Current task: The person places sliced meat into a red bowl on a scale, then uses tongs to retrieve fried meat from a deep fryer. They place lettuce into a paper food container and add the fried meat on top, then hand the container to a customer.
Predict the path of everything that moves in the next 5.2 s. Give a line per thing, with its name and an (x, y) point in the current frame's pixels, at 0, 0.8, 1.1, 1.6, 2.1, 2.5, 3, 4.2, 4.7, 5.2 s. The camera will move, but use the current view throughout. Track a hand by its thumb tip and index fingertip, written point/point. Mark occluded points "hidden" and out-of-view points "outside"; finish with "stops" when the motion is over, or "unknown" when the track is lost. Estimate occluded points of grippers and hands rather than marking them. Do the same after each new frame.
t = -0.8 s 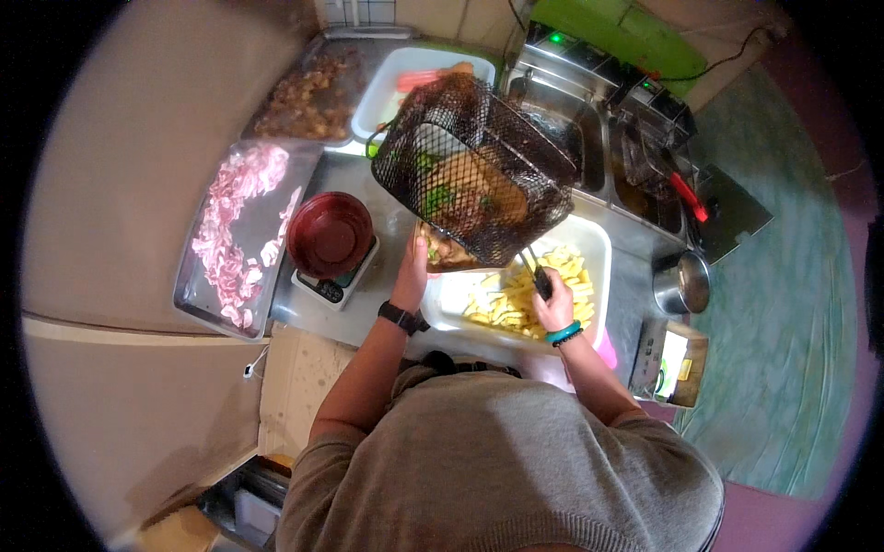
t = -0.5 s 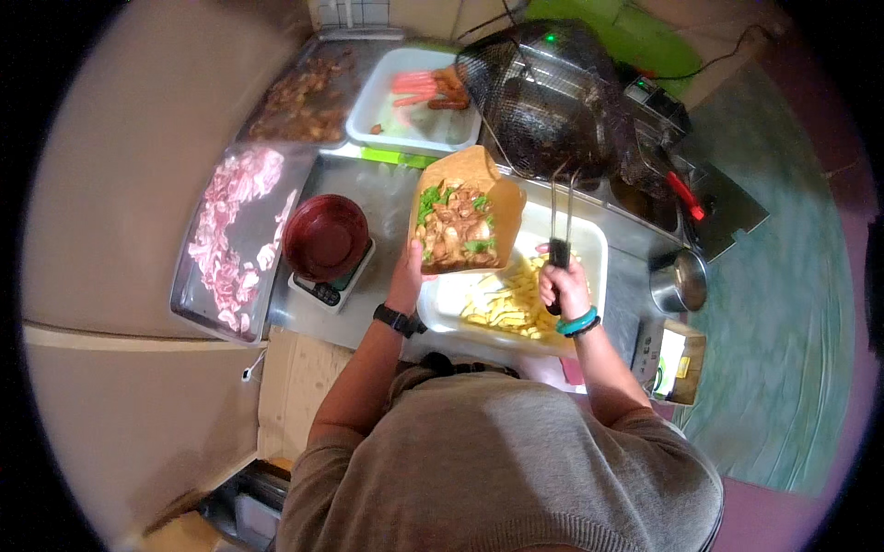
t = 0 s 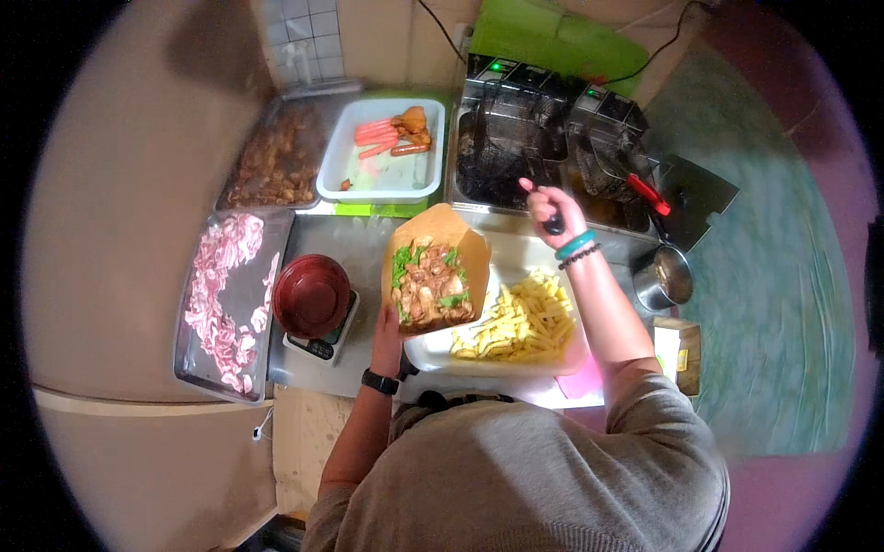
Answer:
brown paper food container with meat and lettuce: (435, 273) (414, 307) (408, 313) (407, 339) (404, 328) (327, 403) outside outside outside outside
left hand: (391, 304)/(397, 296) (377, 343)/(382, 331) (368, 358)/(376, 344) (368, 377)/(378, 366) (367, 392)/(374, 379) (324, 468)/(333, 445) outside outside outside outside
right hand: (542, 187)/(527, 181) (538, 184)/(526, 190) (553, 148)/(570, 169) (523, 82)/(536, 77) (503, 47)/(519, 36) (388, 241)/(348, 195) (295, 481)/(292, 483) outside outside outside

